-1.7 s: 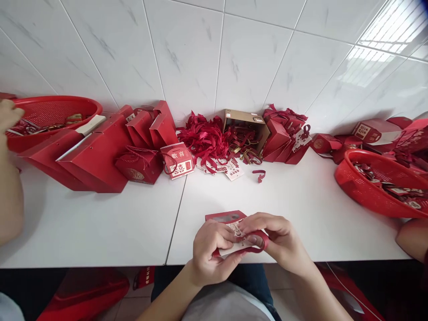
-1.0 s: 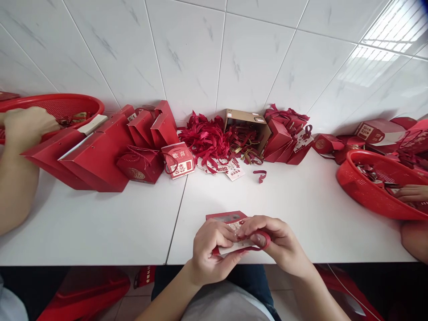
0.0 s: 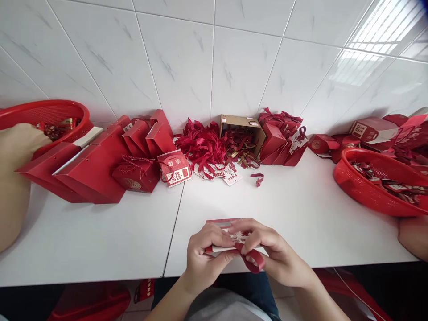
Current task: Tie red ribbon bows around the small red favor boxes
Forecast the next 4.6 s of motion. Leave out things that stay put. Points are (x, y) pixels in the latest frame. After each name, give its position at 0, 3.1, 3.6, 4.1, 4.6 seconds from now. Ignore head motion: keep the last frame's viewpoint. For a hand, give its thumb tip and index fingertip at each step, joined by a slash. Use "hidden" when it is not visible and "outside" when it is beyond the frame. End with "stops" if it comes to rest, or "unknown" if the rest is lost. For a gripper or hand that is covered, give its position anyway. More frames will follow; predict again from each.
red favor box with white tag: (227, 237) (303, 138) (299, 142) (296, 146) (296, 146)
right hand: (248, 258)/(246, 263) (305, 139)/(301, 139) unknown

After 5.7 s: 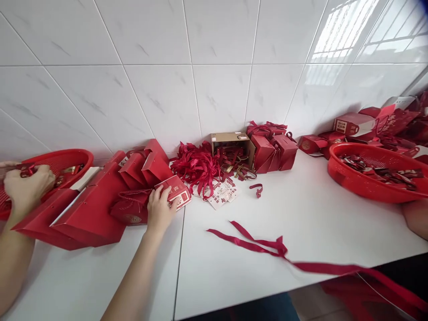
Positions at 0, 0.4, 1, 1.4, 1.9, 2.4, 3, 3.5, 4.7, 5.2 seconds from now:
red favor box with red cord handles: (174, 193) (198, 225) (231, 245) (233, 249) (233, 248) (229, 248) (219, 254) (219, 252) (228, 247) (228, 247)
red satin ribbon: hidden hidden (252, 229) (247, 230) (245, 234) (258, 229) (234, 268) (236, 272) (223, 241) (227, 240)
left hand: (178, 196)/(173, 188) (194, 237)/(195, 219) (236, 259)/(223, 230) (227, 264)/(230, 231) (224, 240)/(230, 246) (225, 265)/(219, 265) (201, 259)/(198, 280) (202, 260)/(198, 281) (152, 257)/(150, 260) (197, 238)/(188, 263)

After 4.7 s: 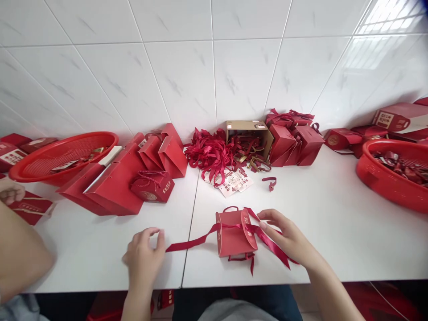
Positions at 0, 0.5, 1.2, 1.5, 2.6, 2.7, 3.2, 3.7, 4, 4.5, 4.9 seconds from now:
red favor box with red cord handles: (235, 234) (235, 233) (234, 232) (233, 232) (233, 244) (233, 252) (234, 259) (233, 254) (232, 250) (232, 249) (230, 236)
red satin ribbon: (231, 226) (235, 226) (237, 226) (235, 225) (234, 234) (240, 241) (246, 240) (244, 192) (239, 202) (234, 201) (227, 233)
left hand: (164, 231)/(162, 233) (206, 221)/(196, 241) (210, 225)/(202, 236) (200, 239)/(202, 248) (171, 200)/(181, 191) (196, 192)/(202, 183) (231, 192)/(236, 187) (239, 197)/(245, 206) (235, 202)/(240, 211) (212, 225)/(218, 207) (169, 261)/(169, 261)
right hand: (260, 223)/(257, 221) (258, 222)/(265, 235) (264, 226)/(261, 227) (262, 240)/(262, 240) (296, 193)/(289, 188) (283, 189)/(271, 190) (271, 184)/(266, 207) (243, 189)/(235, 196) (247, 203)/(236, 210) (270, 206)/(258, 202) (298, 227)/(295, 217)

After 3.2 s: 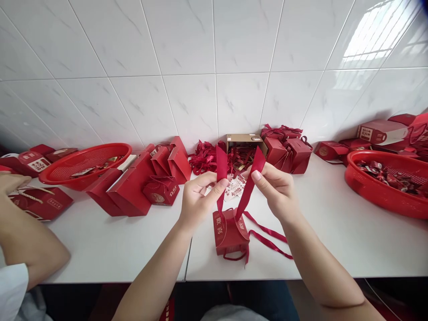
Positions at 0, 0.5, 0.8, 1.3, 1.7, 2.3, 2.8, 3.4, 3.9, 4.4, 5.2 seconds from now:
red satin ribbon: (238, 212) (236, 179) (233, 188) (230, 190) (227, 230) (225, 226) (228, 227) (225, 225) stops
left hand: (227, 180)/(232, 179) (233, 183)/(238, 192) (232, 191)/(235, 198) (214, 208)/(219, 197) (175, 254)/(176, 255) (219, 230)/(221, 219) (206, 223)/(203, 237) (221, 234)/(232, 225) (216, 225)/(224, 227) (210, 224)/(210, 229) (203, 211)/(212, 206)
right hand: (253, 172)/(252, 191) (235, 178)/(230, 184) (239, 189)/(231, 192) (258, 195)/(247, 190) (289, 223)/(288, 215) (231, 236)/(226, 213) (251, 228)/(259, 233) (225, 235)/(229, 236) (234, 231)/(234, 235) (245, 229)/(249, 231) (238, 228)/(234, 217)

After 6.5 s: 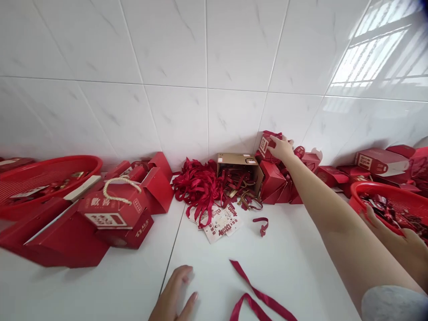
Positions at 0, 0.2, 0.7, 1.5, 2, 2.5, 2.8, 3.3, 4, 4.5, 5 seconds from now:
red favor box with beige rope handles: (114, 207) (114, 207) (121, 207) (209, 298) (212, 300) (213, 298) (209, 314) (205, 295) (204, 308) stops
red satin ribbon: (261, 298) (261, 298) (261, 298) outside (258, 317) (246, 299) (233, 317) outside outside stops
left hand: (195, 291)/(196, 271) (184, 283)/(183, 265) (139, 221)/(105, 198) (202, 308)/(210, 274) (204, 295)/(222, 276) (213, 282)/(213, 294) (200, 268)/(203, 282) (184, 289)/(183, 277) (181, 296)/(182, 284) (179, 298)/(181, 286) (180, 301)/(180, 287)
right hand: (269, 145)/(274, 135) (265, 156)/(274, 139) (263, 315)/(257, 275) (242, 275)/(247, 292) (238, 281)/(241, 293) (229, 276)/(230, 286) (211, 288)/(208, 287) outside (195, 287)/(198, 312) (197, 291)/(201, 319) (195, 286)/(199, 317)

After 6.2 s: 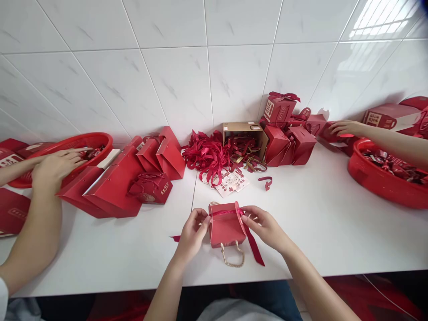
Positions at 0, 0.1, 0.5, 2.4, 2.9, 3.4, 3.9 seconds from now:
red favor box with beige rope handles: (227, 225) (226, 225) (226, 224) (219, 222) (216, 222) (210, 230) (204, 236)
red satin ribbon: (231, 212) (229, 213) (226, 219) (224, 216) (215, 212) (210, 216) (204, 219)
left hand: (210, 215)/(208, 220) (207, 213)/(205, 227) (206, 218)/(198, 230) (184, 230)/(183, 225) (157, 220)/(156, 218) (157, 181)/(152, 180) (174, 165)/(170, 167)
right hand: (242, 217)/(240, 212) (247, 212)/(247, 218) (245, 213)/(248, 223) (263, 210)/(263, 219) (264, 202)/(266, 208) (252, 179)/(247, 178) (237, 166)/(238, 173)

